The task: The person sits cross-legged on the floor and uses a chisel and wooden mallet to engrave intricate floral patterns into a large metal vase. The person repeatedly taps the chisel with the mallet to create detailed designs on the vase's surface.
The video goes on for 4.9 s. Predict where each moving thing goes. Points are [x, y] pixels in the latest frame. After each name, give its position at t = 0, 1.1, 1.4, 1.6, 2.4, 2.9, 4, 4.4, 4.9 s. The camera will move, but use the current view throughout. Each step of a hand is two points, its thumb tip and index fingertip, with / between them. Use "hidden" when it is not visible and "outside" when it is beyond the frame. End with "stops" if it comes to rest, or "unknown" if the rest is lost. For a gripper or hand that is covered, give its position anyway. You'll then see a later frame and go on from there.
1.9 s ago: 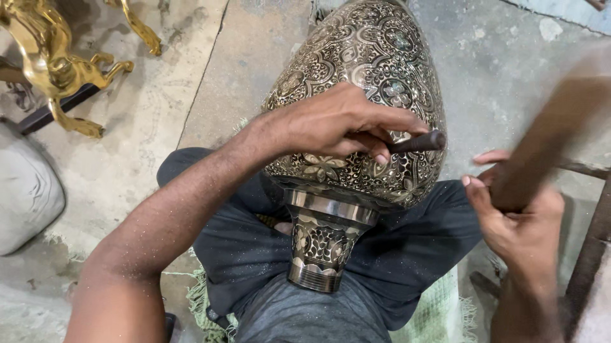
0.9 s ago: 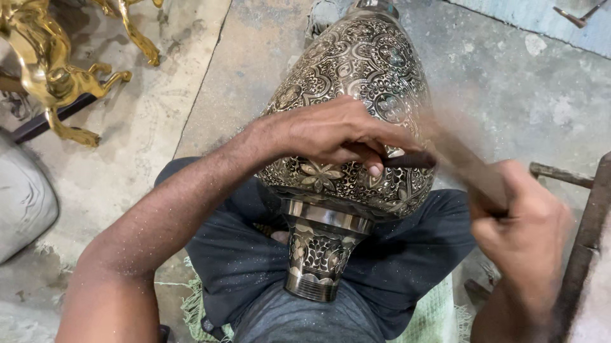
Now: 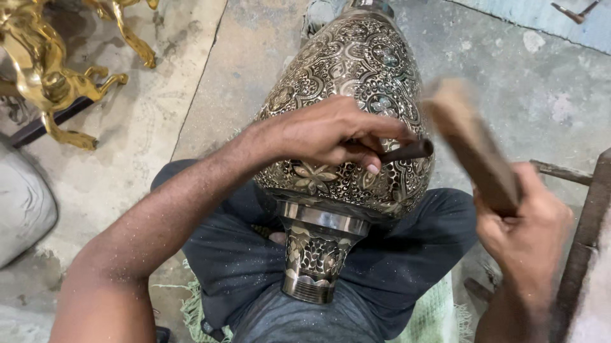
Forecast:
dark metal chisel: [405, 152] [411, 162] [410, 165] [410, 168] [417, 166] [416, 163] [417, 179] stops
wooden mallet stick: [474, 148] [558, 172] [464, 162] [465, 163] [447, 158] [477, 172] [568, 205] [568, 206] [478, 189]
left hand: [381, 166]/[415, 140] [383, 175]/[422, 148] [385, 176]/[425, 152] [385, 176]/[425, 153] [391, 176]/[433, 151] [390, 175]/[432, 151] [394, 187]/[435, 172] [392, 186]/[435, 175] [394, 186]/[440, 167]
right hand: [483, 191]/[497, 185] [472, 195]/[488, 185] [487, 195]/[492, 181] [483, 195]/[491, 179] [470, 208]/[477, 188] [481, 208]/[495, 196] [470, 205]/[488, 205] [482, 206]/[509, 202] [486, 224]/[499, 199]

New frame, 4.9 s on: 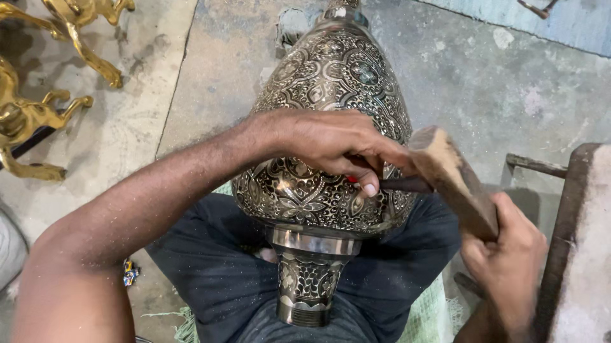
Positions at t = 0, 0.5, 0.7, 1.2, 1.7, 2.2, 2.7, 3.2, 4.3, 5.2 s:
dark metal chisel: [399, 184] [395, 174] [380, 109] [331, 149] [385, 170] [382, 169] hidden hidden hidden hidden
wooden mallet stick: [458, 186] [453, 184] [427, 191] [444, 224] [450, 165] [413, 142] [394, 182] [391, 171] [399, 152] [403, 175]
left hand: [378, 192]/[421, 170] [384, 181]/[418, 171] [362, 135]/[393, 105] [343, 168]/[341, 139] [379, 182]/[386, 154] [386, 177]/[387, 155] [354, 196]/[364, 188] [349, 198]/[357, 189] [364, 186]/[372, 181] [336, 199]/[332, 197]
right hand: [468, 219]/[478, 194] [466, 216]/[475, 207] [437, 226]/[446, 214] [403, 245]/[412, 240] [480, 202]/[478, 184] [487, 159]/[488, 138] [493, 158]/[494, 140] [477, 150]/[488, 143] [475, 141]/[486, 141] [475, 135]/[484, 144]

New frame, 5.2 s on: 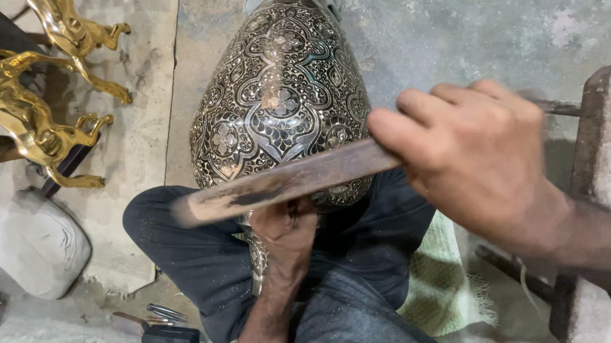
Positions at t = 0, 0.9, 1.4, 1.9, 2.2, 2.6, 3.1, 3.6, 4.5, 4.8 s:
dark metal chisel: hidden hidden hidden [235, 175] [262, 154] [270, 158] [273, 158] [276, 158] hidden hidden
wooden mallet stick: [296, 180] [273, 181] [266, 181] [319, 116] [363, 115] [333, 107] [273, 141] [303, 108] [265, 142] [216, 162]
left hand: [303, 194]/[299, 192] [297, 188]/[298, 183] [302, 190]/[299, 188] [266, 175]/[244, 162] [278, 161]/[267, 140] [285, 165]/[268, 140] [290, 172]/[274, 158] [298, 158]/[279, 138] [286, 172]/[278, 167] [288, 183]/[283, 172]
right hand: [377, 119]/[397, 126] [389, 135]/[383, 136] [383, 136]/[383, 134] [419, 114]/[417, 116] [450, 119]/[451, 116] [434, 97]/[421, 81] [374, 86]/[380, 85] [392, 87]/[398, 79] [351, 82]/[358, 72] [341, 95]/[326, 75]

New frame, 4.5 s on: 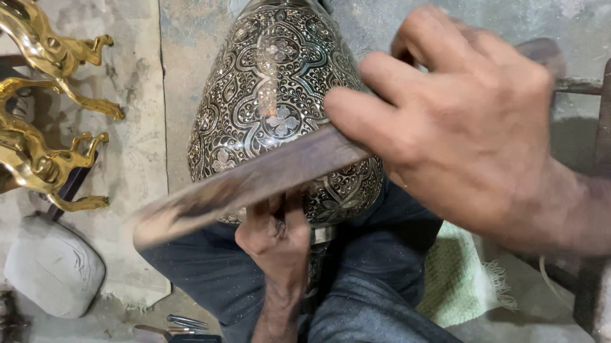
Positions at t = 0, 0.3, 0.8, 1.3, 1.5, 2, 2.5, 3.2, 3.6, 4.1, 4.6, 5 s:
dark metal chisel: hidden hidden hidden [276, 181] [280, 183] [290, 187] hidden hidden hidden [290, 171] [292, 177] [294, 182]
wooden mallet stick: [263, 181] [213, 211] [246, 197] [303, 127] [296, 164] [315, 125] [258, 201] [216, 222] [270, 191] [301, 124] [242, 157] [294, 124]
left hand: [289, 191]/[279, 188] [292, 201]/[285, 191] [288, 199]/[287, 190] [291, 186]/[285, 166] [298, 193]/[287, 179] [303, 186]/[289, 166] [296, 196]/[290, 195] [295, 200]/[291, 194] [293, 203]/[288, 208] [296, 186]/[297, 162] [305, 180]/[298, 174] [304, 183]/[296, 164]
right hand: [349, 106]/[356, 97] [340, 122]/[321, 103] [325, 103]/[329, 84] [409, 87]/[395, 75] [403, 116]/[390, 99] [403, 94]/[403, 87] [371, 147]/[371, 129] [342, 140]/[317, 112] [359, 124]/[363, 115] [413, 102]/[406, 93] [428, 133]/[412, 106] [411, 116]/[405, 112]

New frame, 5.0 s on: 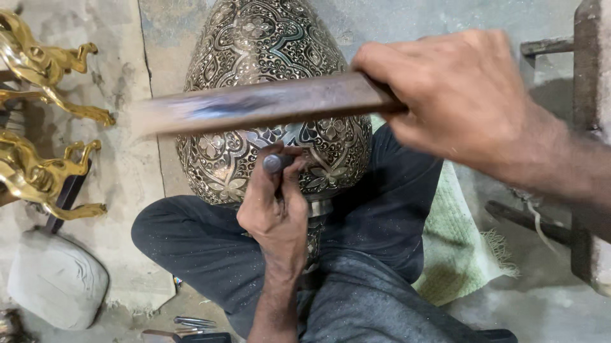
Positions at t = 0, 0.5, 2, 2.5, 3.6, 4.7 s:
dark metal chisel: [278, 163] hidden [240, 170] [134, 253] [296, 177] hidden
wooden mallet stick: [272, 105] [210, 176] [279, 116] [478, 176] [391, 151] [277, 205]
left hand: [287, 163]/[277, 144] [287, 167]/[281, 163] [251, 171]/[238, 155] [157, 242]/[133, 239] [312, 179]/[302, 160] [292, 174]/[288, 167]
right hand: [385, 86]/[378, 81] [352, 122]/[330, 88] [387, 85]/[374, 76] [400, 201]/[413, 198] [416, 207]/[427, 176] [416, 184]/[422, 179]

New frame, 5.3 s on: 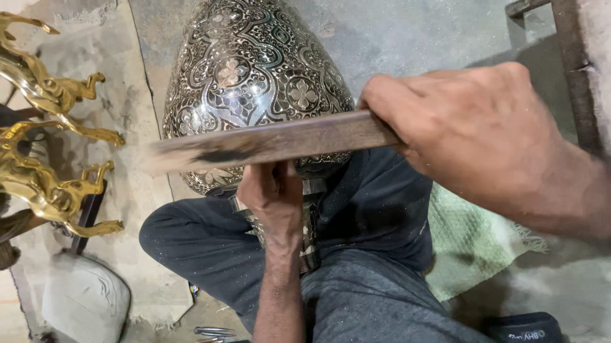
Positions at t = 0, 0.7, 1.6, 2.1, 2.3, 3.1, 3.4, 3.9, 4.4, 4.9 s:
dark metal chisel: hidden hidden hidden hidden hidden [333, 115] [347, 134] [346, 138] [346, 139] [331, 108]
wooden mallet stick: [282, 141] [234, 143] [288, 143] [213, 172] [228, 153] [440, 145] [391, 158] [409, 154] [404, 158] [390, 162]
left hand: [282, 159]/[284, 166] [283, 154]/[279, 147] [280, 150]/[278, 150] [284, 159]/[283, 164] [285, 157]/[283, 162] [320, 131]/[340, 106] [327, 131]/[346, 133] [323, 143]/[354, 128] [323, 147]/[350, 128] [319, 123]/[340, 100]
right hand: [369, 121]/[377, 110] [388, 129]/[389, 110] [391, 120]/[401, 117] [378, 126]/[384, 123] [377, 127]/[384, 121] [389, 192]/[401, 193] [378, 210]/[389, 208] [397, 185]/[409, 187] [399, 190]/[409, 190] [388, 204]/[394, 191]

